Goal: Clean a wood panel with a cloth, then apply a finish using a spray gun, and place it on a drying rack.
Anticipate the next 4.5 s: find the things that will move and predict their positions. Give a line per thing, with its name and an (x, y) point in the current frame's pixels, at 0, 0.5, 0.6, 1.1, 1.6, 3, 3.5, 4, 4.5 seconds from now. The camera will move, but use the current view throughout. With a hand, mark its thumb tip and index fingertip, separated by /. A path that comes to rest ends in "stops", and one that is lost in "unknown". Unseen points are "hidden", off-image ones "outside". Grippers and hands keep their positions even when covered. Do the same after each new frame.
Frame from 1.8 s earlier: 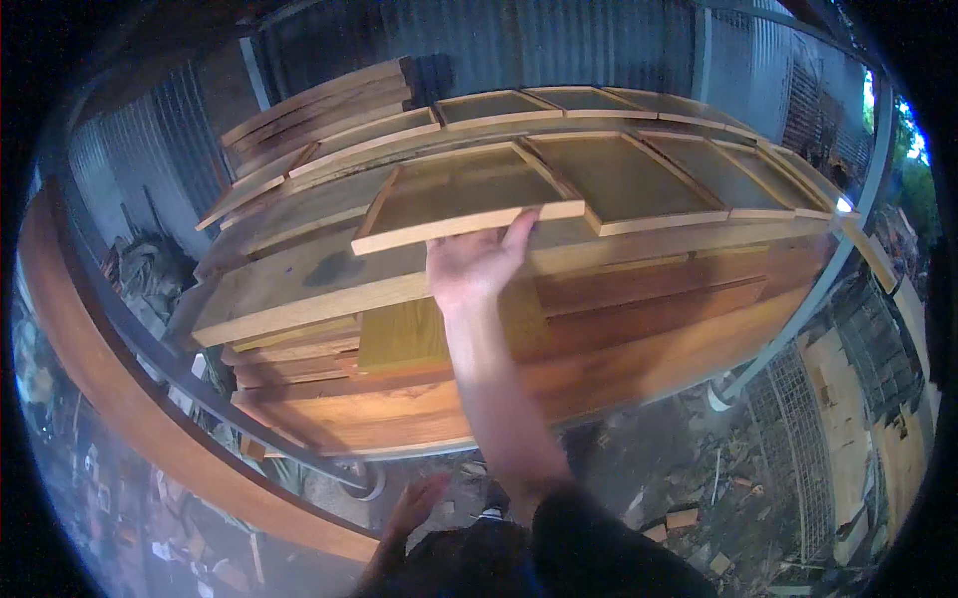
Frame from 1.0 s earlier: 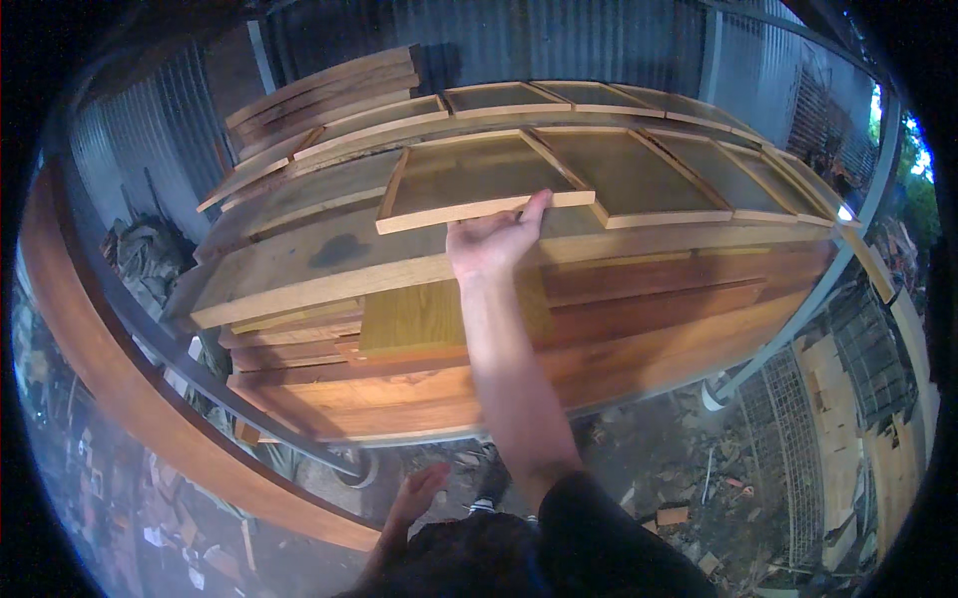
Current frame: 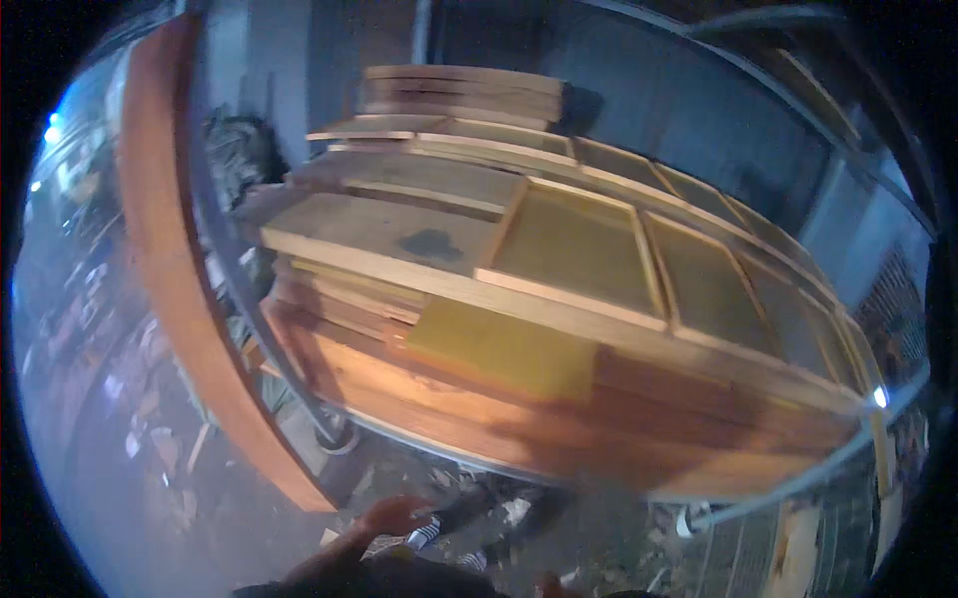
pale wood-framed panel: hidden hidden hidden hidden hidden (194, 275) (194, 275) (209, 258) (125, 280)
crumpled white cloth: hidden hidden hidden hidden hidden (171, 289) (171, 289) (186, 270) (117, 292)
left hand: (430, 521)/(432, 503) (343, 565)/(340, 558) (319, 561)/(318, 554) (281, 552)/(287, 552) (340, 557)/(341, 546) (228, 589)/(234, 592) (201, 535)/(206, 535) (151, 474)/(154, 478) (102, 357)/(113, 356)
right hand: (521, 550)/(523, 539) (476, 506)/(482, 509) (452, 513)/(460, 513) (412, 522)/(421, 513) (480, 531)/(488, 527) (217, 492)/(221, 489) (208, 309)/(212, 315) (227, 295)/(233, 292) (162, 293)/(165, 294)

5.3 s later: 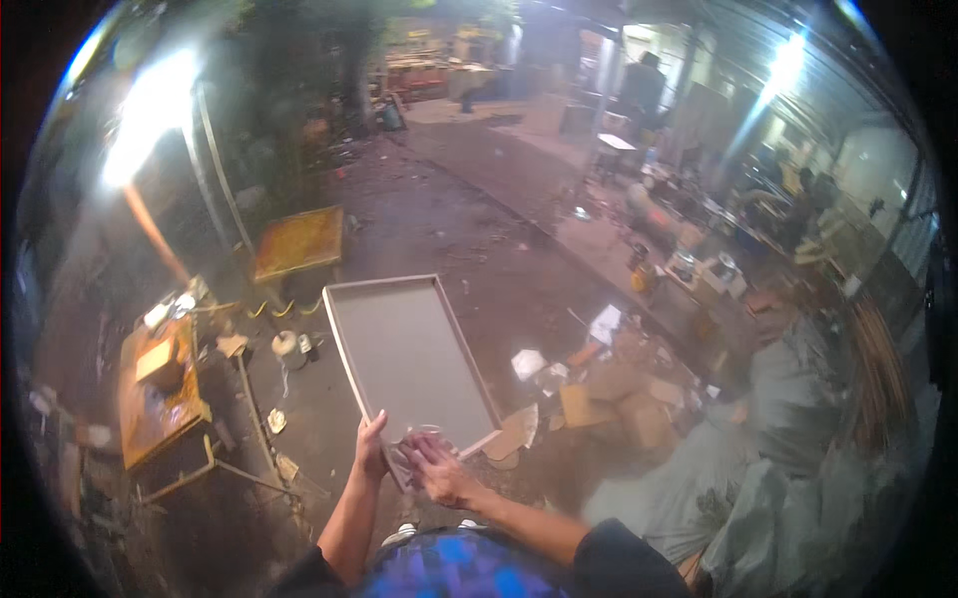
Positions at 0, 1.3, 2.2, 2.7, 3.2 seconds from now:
pale wood-framed panel: (409, 371) (470, 416) (498, 418) (466, 362) (399, 354)
crumpled white cloth: (422, 453) (455, 279) (588, 363) (457, 417) (448, 438)
left hand: (383, 409)/(394, 400) (400, 453)/(406, 392) (425, 456)/(444, 399) (436, 409)/(434, 366) (403, 412)/(399, 366)
right hand: (418, 472)/(405, 445) (428, 306)/(441, 257) (572, 353)/(593, 328) (447, 409)/(454, 370) (460, 429)/(460, 405)

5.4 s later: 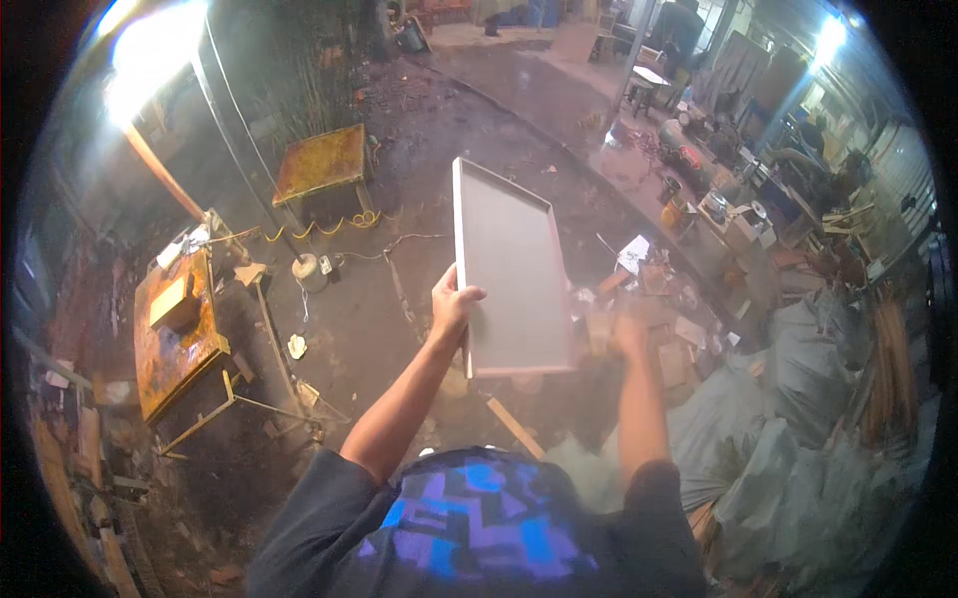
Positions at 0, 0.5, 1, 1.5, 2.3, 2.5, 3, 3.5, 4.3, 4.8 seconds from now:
pale wood-framed panel: (513, 277) (516, 277) (503, 297) (499, 309) (523, 304) (540, 327) (545, 303) (620, 243) (737, 203) (767, 200)
crumpled white cloth: (606, 324) (571, 312) (552, 358) (572, 333) (514, 330) (518, 280) (524, 284) (630, 194) (756, 209) (772, 172)
left hand: (478, 297)/(477, 267) (472, 293)/(474, 263) (465, 319)/(466, 290) (454, 334)/(455, 310) (471, 336)/(474, 301) (486, 348)/(493, 308) (495, 312)/(500, 288) (581, 243)/(588, 224) (714, 202)/(715, 193) (764, 204)/(749, 192)
right hand: (614, 326)/(621, 325) (590, 304)/(605, 282) (569, 356)/(576, 353) (636, 321)/(648, 312) (496, 341)/(508, 307) (507, 279)/(520, 248) (512, 293)/(528, 261) (620, 197)/(631, 186) (750, 203)/(758, 198) (768, 174)/(775, 164)

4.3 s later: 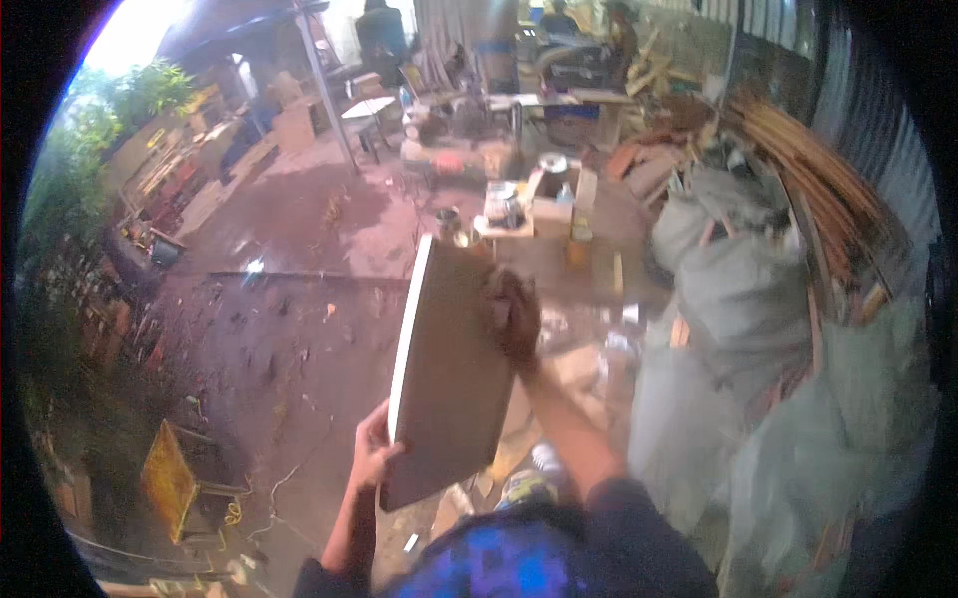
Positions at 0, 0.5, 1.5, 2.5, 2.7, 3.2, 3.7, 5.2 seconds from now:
pale wood-framed panel: (454, 371) (509, 291) (491, 264) (543, 255) (515, 292) (470, 286) (474, 275) (423, 267)
crumpled white cloth: (506, 303) (487, 201) hidden (490, 212) (451, 259) (524, 187) (546, 210) (512, 243)
left hand: (405, 451)/(406, 398) (497, 356)/(460, 326) (420, 283)/(408, 292) (469, 293)/(421, 269) (446, 312)/(436, 310) (392, 343)/(386, 351) (401, 329)/(399, 329) (343, 315)/(343, 304)
right hand: (489, 304)/(495, 276) (482, 213)/(483, 177) (515, 217)/(507, 201) (495, 211)/(489, 192) (463, 244)/(453, 220) (527, 188)/(527, 169) (540, 226)/(542, 214) (494, 261)/(496, 238)

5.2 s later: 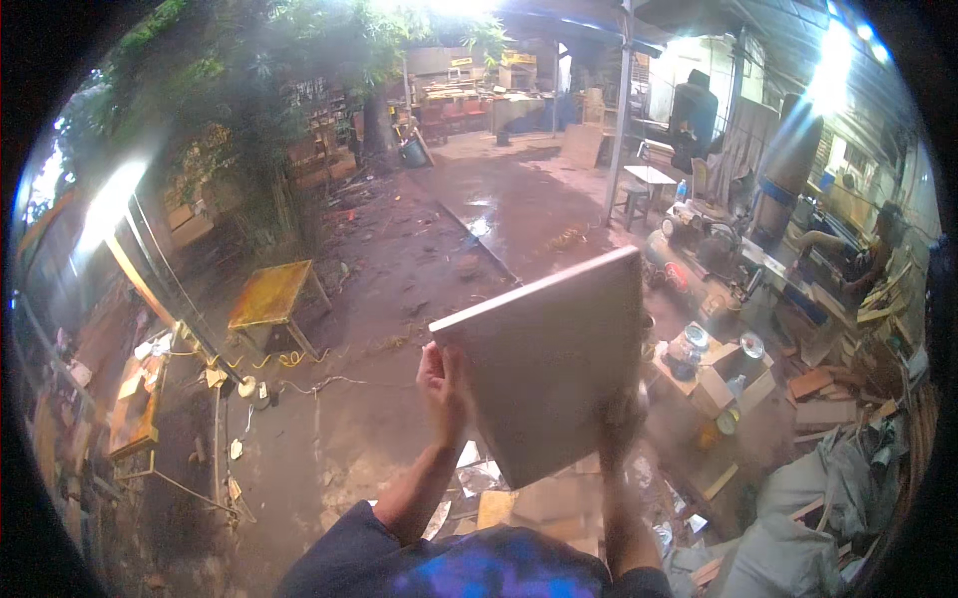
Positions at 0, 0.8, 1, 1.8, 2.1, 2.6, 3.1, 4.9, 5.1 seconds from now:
pale wood-framed panel: (546, 363) (536, 355) (539, 345) (518, 438) (535, 426) (555, 423) (572, 450) (555, 450) (589, 448)
crumpled white cloth: (638, 401) (589, 424) (517, 439) (531, 481) (513, 480) (513, 447) (552, 393) (621, 395) (628, 393)
left hand: (449, 349)/(460, 341) (435, 359)/(452, 364) (429, 359)/(442, 352) (425, 415)/(451, 420) (465, 417)/(489, 420) (499, 421)/(504, 422) (520, 450)/(526, 427) (507, 466)/(518, 438) (524, 459)/(541, 431)
right hand: (614, 401)/(629, 386) (578, 420)/(592, 404) (533, 439)/(536, 418) (552, 479)/(550, 467) (514, 489)/(506, 460) (504, 451)/(508, 417) (539, 411)/(547, 375) (622, 390)/(626, 381) (620, 392)/(633, 385)

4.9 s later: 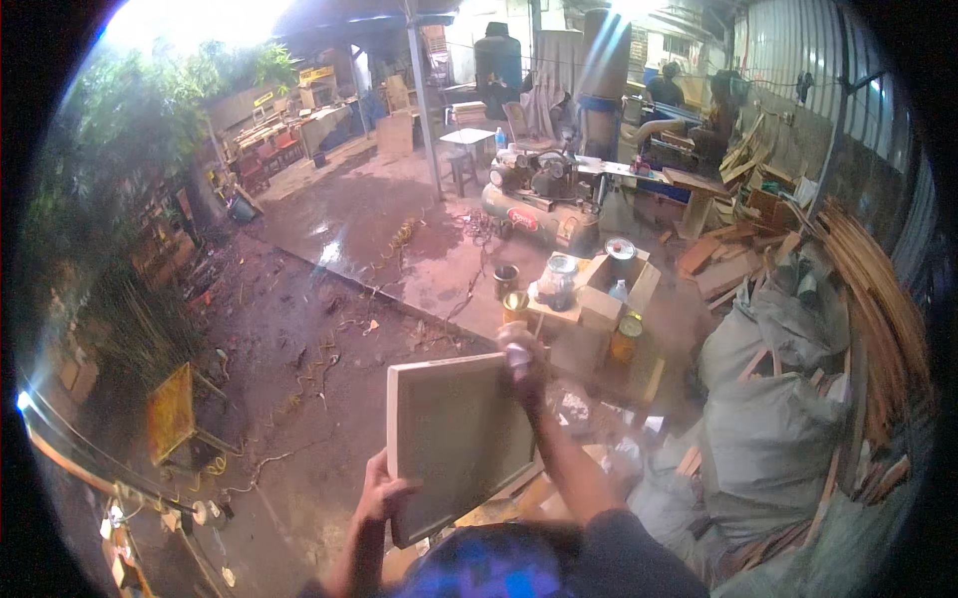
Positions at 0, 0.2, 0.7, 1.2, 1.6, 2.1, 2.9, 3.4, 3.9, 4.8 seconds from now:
pale wood-framed panel: (461, 444) (492, 431) (477, 420) (451, 380) (463, 423) (388, 463) (500, 437) (459, 410) (497, 398) (478, 394)
crumpled white cloth: (518, 356) (516, 356) (592, 310) (441, 473) (495, 355) (482, 213) (551, 403) (543, 373) (586, 318) (416, 376)
left hand: (420, 480)/(421, 446) (429, 468)/(436, 432) (401, 473)/(406, 444) (412, 418)/(406, 399) (410, 456)/(409, 427) (362, 479)/(356, 461) (452, 457)/(450, 431) (401, 446)/(401, 425) (375, 443)/(399, 431) (416, 418)/(426, 405)
right hand: (516, 351)/(517, 340) (506, 358)/(518, 345) (575, 338)/(584, 323) (442, 475)/(434, 437) (484, 362)/(491, 325) (507, 208)/(501, 183) (544, 404)/(544, 399) (544, 361)/(543, 357) (590, 326)/(590, 312) (410, 394)/(395, 360)

